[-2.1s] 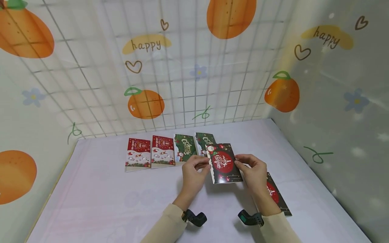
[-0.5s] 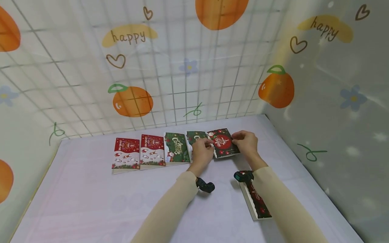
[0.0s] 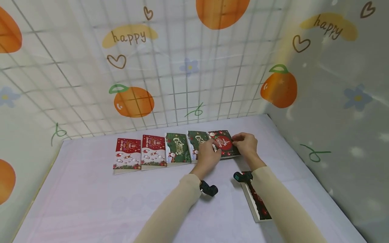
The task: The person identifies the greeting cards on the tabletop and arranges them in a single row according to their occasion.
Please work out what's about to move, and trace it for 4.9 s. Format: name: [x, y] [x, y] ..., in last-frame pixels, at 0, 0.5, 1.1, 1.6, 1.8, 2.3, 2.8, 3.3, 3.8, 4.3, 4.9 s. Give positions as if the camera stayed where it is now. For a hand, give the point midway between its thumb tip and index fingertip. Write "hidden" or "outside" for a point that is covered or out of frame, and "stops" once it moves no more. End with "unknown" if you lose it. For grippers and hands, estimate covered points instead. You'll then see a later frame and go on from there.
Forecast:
dark Christmas card with red circle: [258, 198] [258, 198] [258, 198] [258, 198] [258, 198] [258, 198] [258, 198] [258, 198] [258, 198] [267, 200] [266, 199]
left hand: [230, 146] [232, 146] [230, 144] [230, 145] [230, 144] [231, 150] [238, 155] [251, 165] [256, 173] [259, 177] [257, 179]
right hand: [244, 139] [243, 139] [243, 138] [245, 138] [246, 138] [249, 140] [256, 143] [270, 150] [274, 160] [275, 164] [275, 167]

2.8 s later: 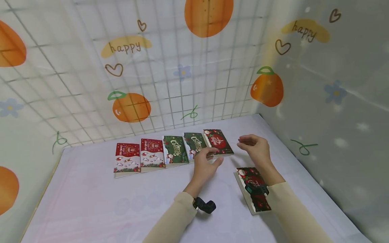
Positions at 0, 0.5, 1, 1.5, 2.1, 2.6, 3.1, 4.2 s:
dark Christmas card with red circle: [256, 188] [256, 188] [256, 188] [259, 189] [257, 189] [257, 189] [257, 189] [253, 177]
left hand: [232, 152] [244, 161] [250, 168] [253, 172] [251, 174] [251, 175] [250, 175] [249, 170]
right hand: [249, 140] [262, 146] [266, 155] [268, 159] [268, 162] [269, 163] [268, 164] [271, 152]

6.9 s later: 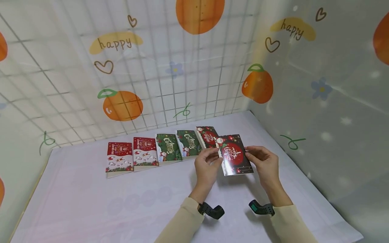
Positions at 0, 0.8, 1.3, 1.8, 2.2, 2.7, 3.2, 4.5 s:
dark Christmas card with red circle: [234, 155] [237, 139] [235, 133] [234, 134] [231, 135] stops
left hand: [232, 152] [235, 139] [235, 133] [235, 133] [235, 135] [236, 135] [239, 136] [238, 133]
right hand: [257, 148] [258, 133] [255, 128] [253, 128] [250, 130] stops

